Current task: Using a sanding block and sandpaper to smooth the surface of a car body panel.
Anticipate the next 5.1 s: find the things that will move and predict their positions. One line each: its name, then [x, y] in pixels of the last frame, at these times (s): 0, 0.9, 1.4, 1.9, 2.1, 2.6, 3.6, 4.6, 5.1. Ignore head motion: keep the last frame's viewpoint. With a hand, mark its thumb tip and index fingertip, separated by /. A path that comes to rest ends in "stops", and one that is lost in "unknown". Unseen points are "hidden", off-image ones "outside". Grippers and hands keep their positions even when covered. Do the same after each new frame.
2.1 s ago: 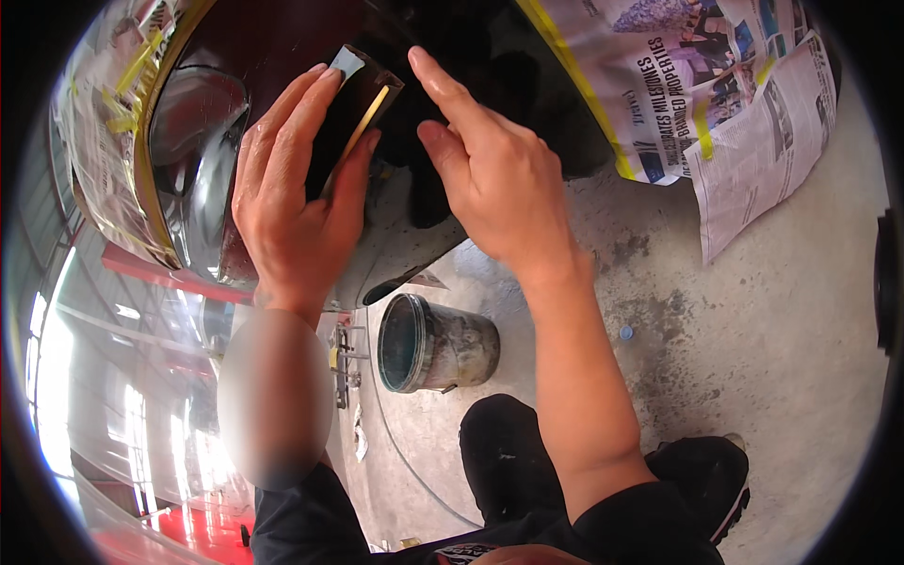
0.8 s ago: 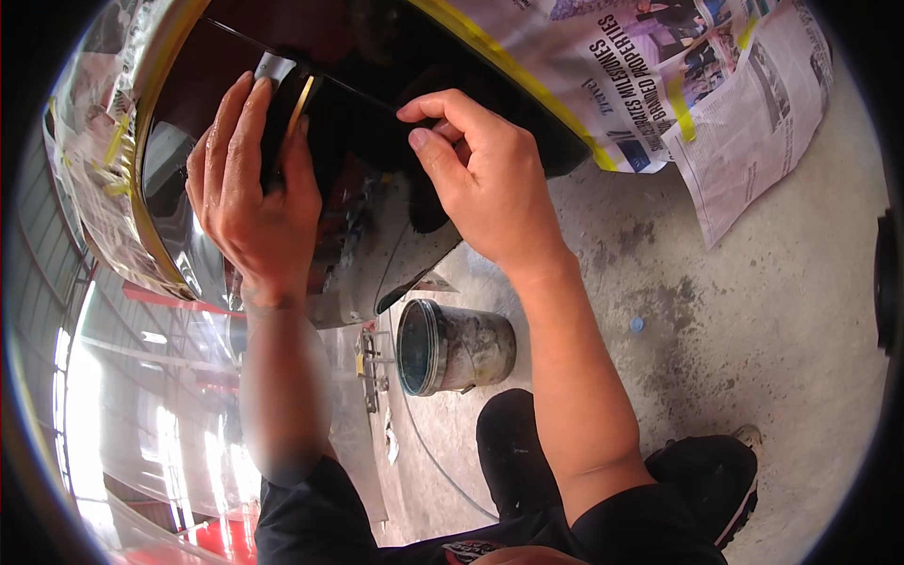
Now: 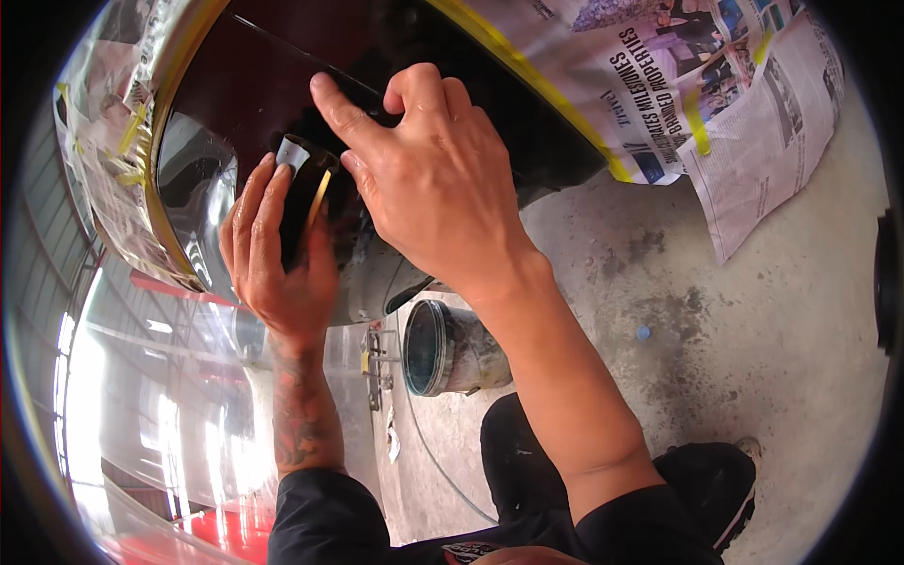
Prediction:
sanding block wrapped in sandpaper: [301, 201] [326, 138] [324, 135] [336, 140] [328, 139] [321, 127] [312, 125] [352, 137] [347, 134]
left hand: [309, 200]/[283, 159] [333, 134]/[311, 92] [326, 128]/[307, 84] [344, 130]/[322, 87] [342, 131]/[321, 89] [343, 130]/[322, 84] [329, 116]/[302, 74] [344, 126]/[326, 84] [353, 132]/[335, 88]
right hand: [385, 138]/[334, 95] [450, 115]/[426, 94] [451, 116]/[429, 95] [454, 116]/[434, 91] [459, 115]/[440, 89] [462, 117]/[448, 94] [469, 126]/[453, 95] [461, 136]/[453, 101] [460, 134]/[453, 100]

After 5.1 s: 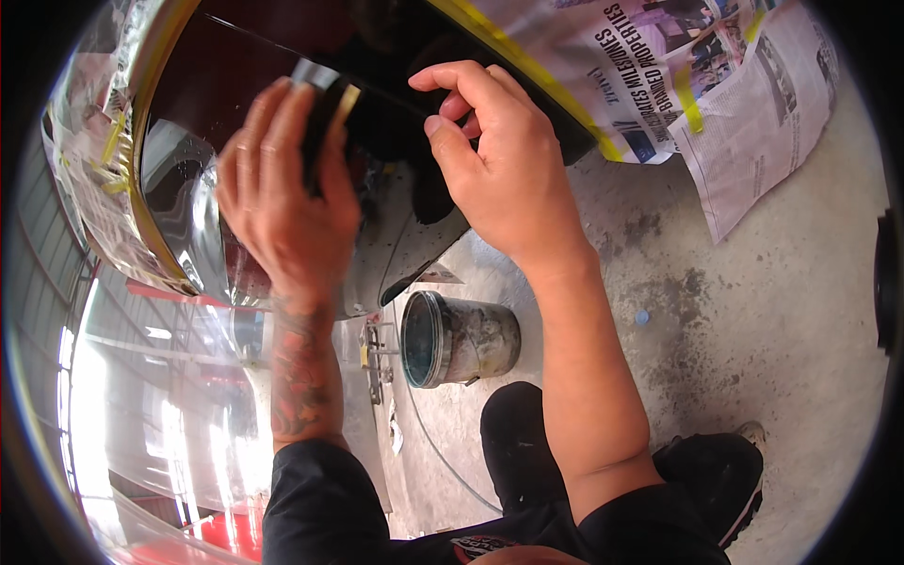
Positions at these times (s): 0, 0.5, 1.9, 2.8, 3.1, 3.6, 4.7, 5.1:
sanding block wrapped in sandpaper: [321, 127] [292, 120] [270, 109] [292, 122] [325, 130] [294, 118] [330, 262] [328, 260]
left hand: [327, 125]/[306, 81] [316, 117]/[290, 74] [298, 104]/[269, 60] [313, 115]/[292, 67] [326, 124]/[310, 79] [316, 111]/[298, 67] [328, 274]/[316, 225] [326, 271]/[317, 222]
right hand: [438, 119]/[428, 85] [436, 118]/[427, 81] [452, 111]/[436, 77] [457, 110]/[441, 76] [454, 112]/[439, 78] [452, 113]/[439, 77] [314, 145]/[301, 71] [353, 143]/[330, 76]

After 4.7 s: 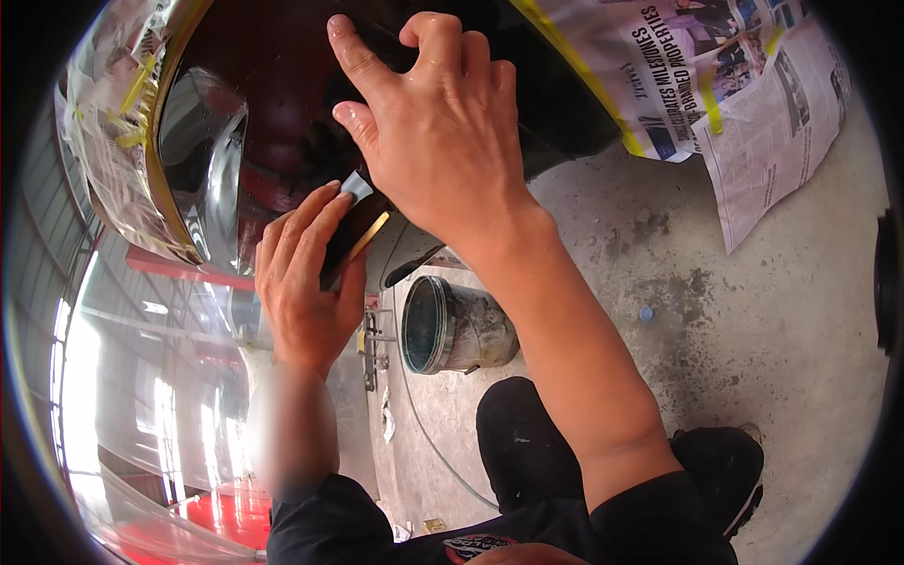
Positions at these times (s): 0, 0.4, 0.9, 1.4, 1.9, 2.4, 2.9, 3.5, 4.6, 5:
sanding block wrapped in sandpaper: [353, 229] [352, 226] [348, 190] [365, 186] [348, 110] [365, 92] [303, 168] [287, 267] [295, 260] [337, 280]
left hand: [349, 242]/[344, 189] [348, 238]/[346, 185] [347, 201]/[342, 145] [362, 201]/[361, 144] [358, 119]/[342, 70] [361, 85]/[353, 39] [318, 190]/[276, 138] [231, 282]/[237, 220] [241, 288]/[256, 215] [289, 275]/[318, 230]
right hand: [350, 109]/[346, 35] [389, 111]/[375, 43] [440, 138]/[419, 77] [471, 155]/[462, 103] [474, 137]/[477, 97] [475, 130]/[480, 98] [458, 126]/[464, 99] [355, 305]/[327, 228] [365, 304]/[344, 231] [365, 268]/[303, 249]

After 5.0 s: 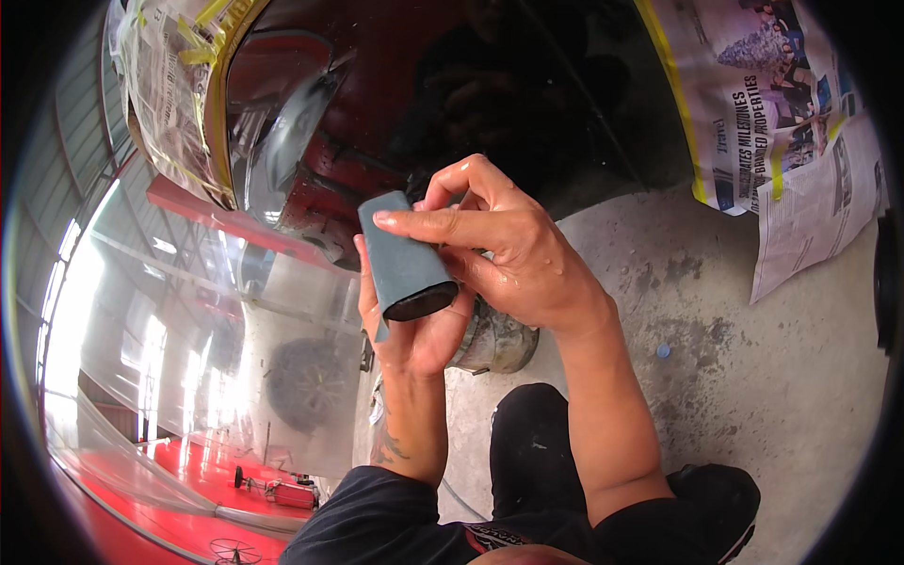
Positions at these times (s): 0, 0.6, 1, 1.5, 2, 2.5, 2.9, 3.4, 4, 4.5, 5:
sanding block wrapped in sandpaper: [405, 257] [421, 254] [435, 234] [390, 209] [436, 145] [440, 46] [370, 73] [394, 83] [410, 80] [464, 54] [466, 53]
left hand: [346, 240]/[392, 200] [401, 271]/[425, 264] [441, 260]/[383, 227] [392, 212]/[345, 178] [453, 159]/[423, 113] [456, 51]/[470, 5] [397, 76]/[397, 24] [415, 86]/[422, 35] [428, 82]/[435, 30] [479, 58]/[494, 19] [475, 55]/[501, 16]
right hand: [439, 251]/[387, 216] [432, 282]/[414, 225] [429, 263]/[439, 200] [419, 219]/[402, 151] [480, 181]/[475, 87] [588, 131]/[597, 56] [504, 68]/outside [527, 113]/[507, 27] [526, 98]/[504, 20] [524, 141]/[530, 57] [538, 133]/[536, 56]

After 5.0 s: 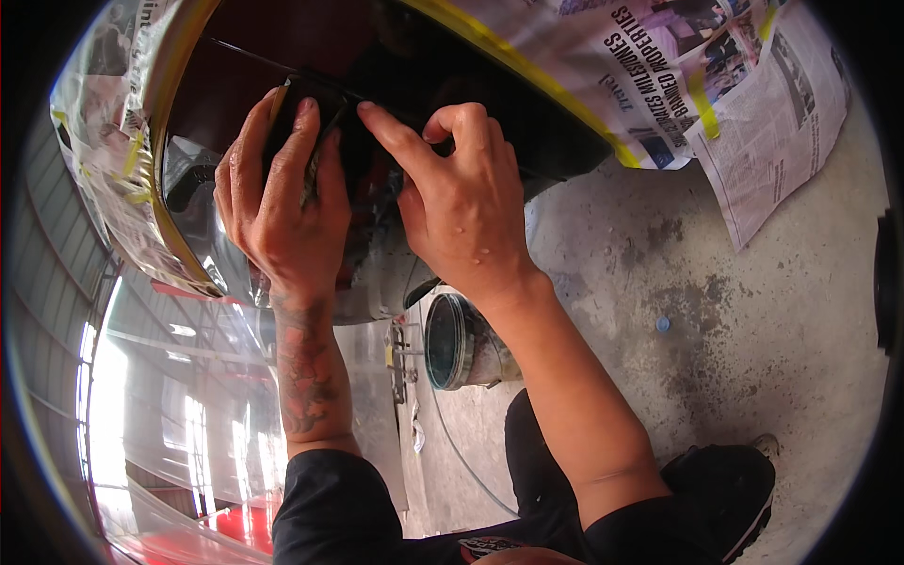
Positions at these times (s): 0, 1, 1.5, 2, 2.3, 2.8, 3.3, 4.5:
sanding block wrapped in sandpaper: [304, 141] [314, 210] [309, 218] [283, 175] [293, 146] [289, 137] [323, 152] [323, 145]
left hand: [320, 134]/[313, 97] [305, 213]/[281, 153] [297, 219]/[270, 153] [315, 167]/[286, 124] [314, 132]/[301, 92] [316, 126]/[306, 84] [335, 134]/[326, 93] [334, 130]/[323, 88]
right hand: [411, 174]/[366, 111] [332, 213]/[312, 131] [323, 216]/[305, 151] [369, 172]/[376, 89] [378, 165]/[389, 92] [400, 161]/[399, 97] [402, 166]/[395, 101] [406, 171]/[397, 101]

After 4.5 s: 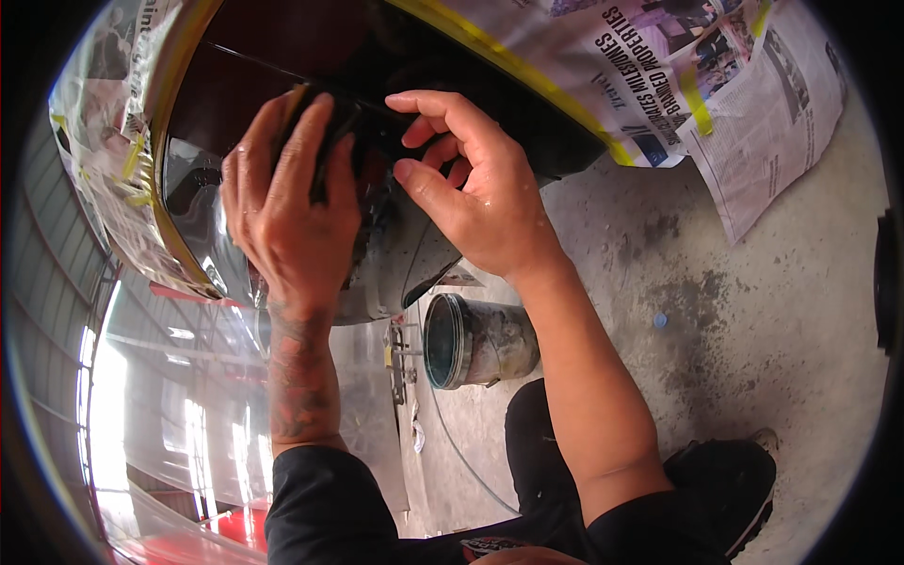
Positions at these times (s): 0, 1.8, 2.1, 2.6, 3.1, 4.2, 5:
sanding block wrapped in sandpaper: [319, 147] [271, 140] [292, 139] [281, 143] [334, 183] [275, 218] [348, 176]
left hand: [330, 132]/[319, 91] [303, 126]/[295, 84] [312, 123]/[297, 84] [302, 123]/[286, 84] [352, 176]/[350, 136] [299, 209]/[280, 168] [373, 170]/[360, 133]
right hand: [401, 171]/[391, 103] [401, 173]/[389, 106] [396, 174]/[383, 103] [395, 178]/[382, 107] [403, 161]/[360, 104] [430, 169]/[358, 112] [473, 190]/[439, 135]

